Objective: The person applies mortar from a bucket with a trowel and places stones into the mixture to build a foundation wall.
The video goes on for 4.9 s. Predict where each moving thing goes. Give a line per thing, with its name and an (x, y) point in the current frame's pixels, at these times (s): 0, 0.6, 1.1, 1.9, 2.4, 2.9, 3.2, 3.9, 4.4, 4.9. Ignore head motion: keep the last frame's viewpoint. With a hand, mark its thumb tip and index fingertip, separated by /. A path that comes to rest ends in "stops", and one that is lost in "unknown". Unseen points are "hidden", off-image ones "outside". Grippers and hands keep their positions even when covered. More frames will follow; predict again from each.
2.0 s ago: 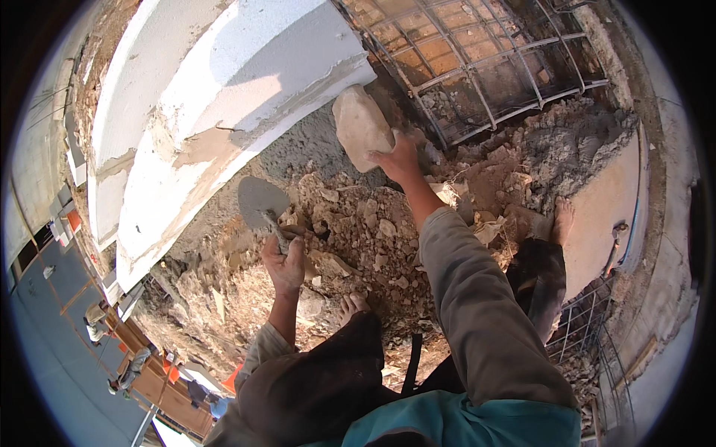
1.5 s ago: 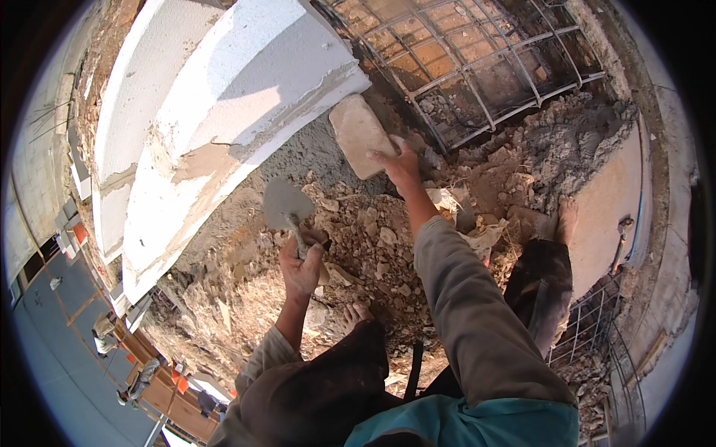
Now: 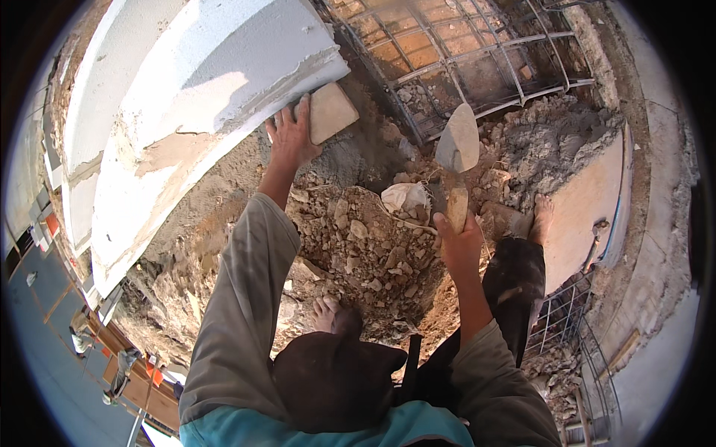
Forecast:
steel trowel with wooden handle: (458, 162) (388, 140) (391, 134) (394, 143) (281, 144) (286, 151) (302, 150) (270, 136) (408, 99) (436, 79)
flat rectangular beige stone: (321, 116) (323, 108) (321, 111) (320, 109) (323, 105) (328, 105) stops
left hand: (318, 146)/(308, 92) (325, 137)/(308, 87) (303, 131)/(289, 138) (303, 129)/(296, 133) (294, 131)/(295, 134) (293, 138)/(297, 138) (301, 135)/(303, 139) (293, 134)/(291, 139) stops
right hand: (438, 213)/(443, 215) (383, 181)/(395, 172) (390, 170)/(402, 158) (374, 174)/(381, 149) (292, 145)/(283, 121) (287, 155)/(278, 128) (287, 150)/(285, 124) (291, 140)/(296, 118) (411, 128)/(427, 110) (433, 76)/(437, 79)

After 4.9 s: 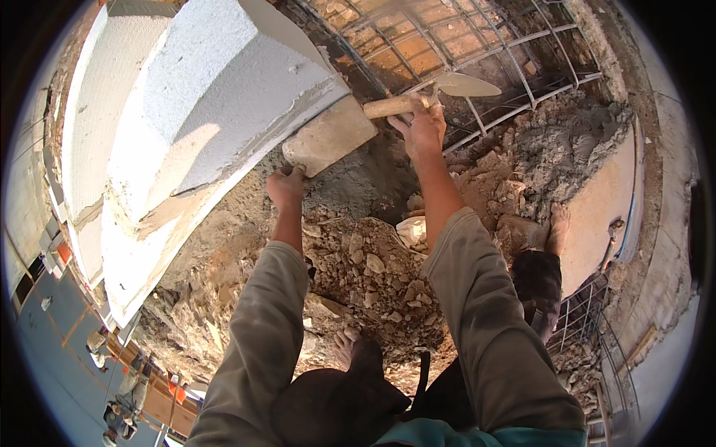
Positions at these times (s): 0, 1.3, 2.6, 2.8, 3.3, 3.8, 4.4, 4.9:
steel trowel with wooden handle: (436, 94) (637, 283) hidden hidden hidden hidden (600, 360) (480, 418)
left hand: (298, 167)/(297, 175) (308, 276)/(288, 269) (589, 389)/(588, 382) (605, 368)/(604, 361) outside (546, 429)/(540, 421) (635, 344)/(637, 332) (601, 378)/(602, 368)
right hand: (432, 91)/(437, 92) (622, 298)/(628, 289) unknown

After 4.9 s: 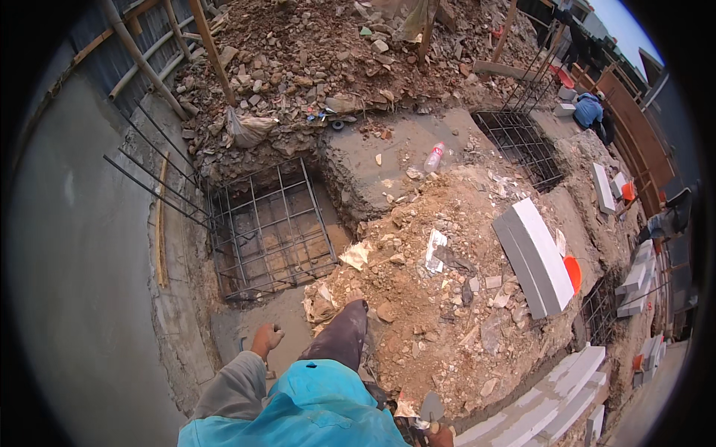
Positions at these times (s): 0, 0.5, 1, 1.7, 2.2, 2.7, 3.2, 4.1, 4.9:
steel trowel with wooden handle: (432, 415) (552, 357) (559, 300) (406, 140) (368, 75) (280, 95) (333, 134) (334, 117) (330, 56)
chunky squarish white stone: (379, 46) (379, 46) (379, 46) (379, 46) (379, 46) (379, 46) (379, 46) (387, 39) (420, 138)
left hand: (280, 335)/(277, 333) (279, 255)/(276, 254) (266, 280)/(261, 279) (336, 93)/(330, 92) (379, 77)/(383, 81) (297, 100)/(294, 104) (344, 135)/(339, 138) (355, 118)/(352, 119) (326, 62)/(325, 62)
right hand: (424, 432)/(437, 427) (543, 381)/(549, 381) (559, 317)/(563, 317) (406, 142)/(411, 144) (398, 75)/(398, 77) (443, 109)/(454, 113) (405, 68)/(414, 71) (396, 36)/(388, 41) (423, 130)/(431, 149)

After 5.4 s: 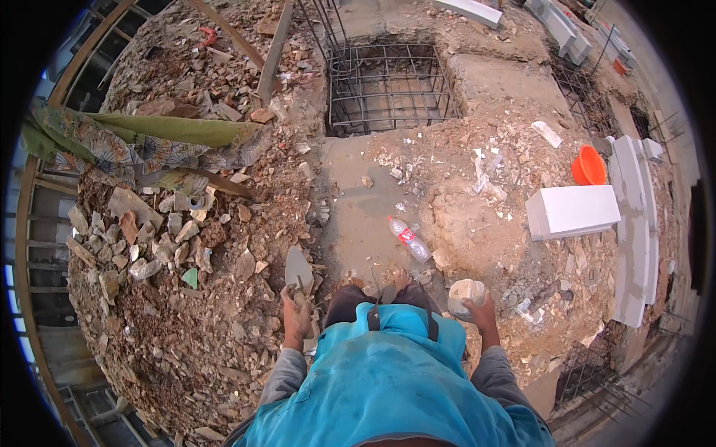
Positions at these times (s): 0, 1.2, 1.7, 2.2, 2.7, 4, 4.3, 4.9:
steel trowel with wooden handle: (299, 279) (383, 260) (428, 277) (472, 298) (508, 326) (584, 423) (569, 441) (586, 433)
chunky squarish white stone: (467, 298) (424, 250) (468, 267) (507, 294) (536, 319) (588, 443) (597, 416) (601, 426)
left hand: (307, 301)/(301, 290) (413, 244)/(417, 244) (463, 260)/(456, 259) (506, 294)/(497, 283) (537, 320)/(527, 308) (593, 445)/(588, 438) (601, 419)/(594, 414) (607, 431)/(600, 422)
right hand: (464, 301)/(475, 289) (437, 337)/(458, 343) (355, 402)/(356, 410) (393, 409)/(393, 414) (448, 446)/outside (564, 442)/(570, 438) (564, 445)/(563, 443) (582, 444)/(579, 444)

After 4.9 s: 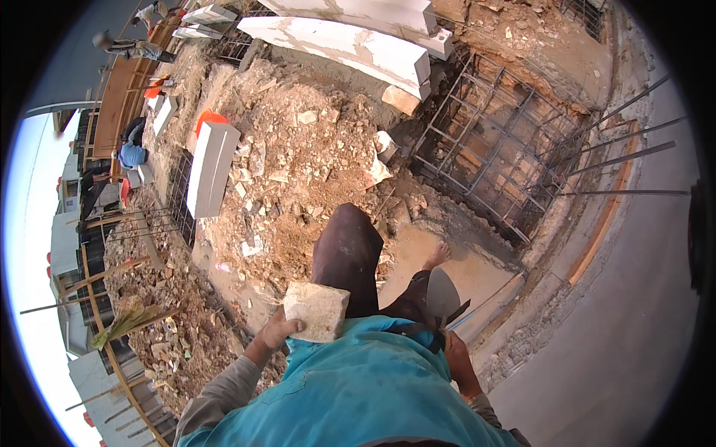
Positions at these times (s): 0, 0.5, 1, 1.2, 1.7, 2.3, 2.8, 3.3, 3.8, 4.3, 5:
steel trowel with wooden handle: (443, 308) (402, 185) (379, 121) (355, 112) (374, 122) (401, 143) (396, 131) (394, 131) (385, 132) (374, 130) (353, 110)
chunky squarish white stone: (315, 312) (256, 165) (272, 104) (282, 93) (333, 74) (392, 117) (393, 120) (392, 119) (386, 117) (376, 107) (313, 69)
left hand: (302, 324)/(311, 305) (237, 175)/(250, 171) (260, 105)/(268, 106) (271, 95)/(279, 95) (322, 75)/(329, 75) (388, 115)/(385, 118) (388, 119)/(384, 123) (388, 119)/(381, 122) (379, 117)/(376, 106) (377, 115)/(376, 92) (320, 76)/(310, 59)
right hand: (439, 337)/(440, 338) (387, 215)/(396, 211) (365, 126)/(376, 129) (345, 125)/(355, 121) (357, 131)/(370, 131) (381, 147)/(392, 154) (379, 136)/(389, 143) (377, 136)/(388, 143) (367, 139)/(382, 142) (360, 138)/(371, 141) (350, 119)/(360, 115)

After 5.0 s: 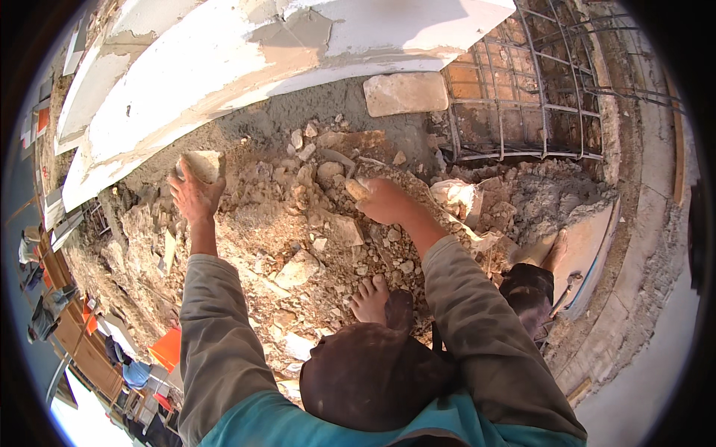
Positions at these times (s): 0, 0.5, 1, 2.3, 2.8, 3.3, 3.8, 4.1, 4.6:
steel trowel with wooden handle: (349, 175) (380, 189) (370, 160) (492, 210) (494, 208) (484, 192) (460, 168) (466, 171) (461, 176)
chunky squarish white stone: (202, 169) (193, 295) (208, 299) (418, 143) (430, 133) (426, 132) (423, 132) (434, 131) (426, 136)
left hand: (226, 167)/(181, 157) (206, 285)/(170, 292) (212, 299)/(183, 300) (413, 167)/(403, 110) (417, 156)/(436, 112) (411, 156)/(431, 113) (415, 162)/(411, 113) (424, 156)/(423, 111) (416, 161)/(413, 114)
right hand: (363, 198)/(366, 172) (385, 226)/(394, 199) (376, 207)/(383, 184) (473, 252)/(475, 239) (475, 252)/(478, 238) (469, 236)/(474, 224) (460, 209)/(469, 193) stops

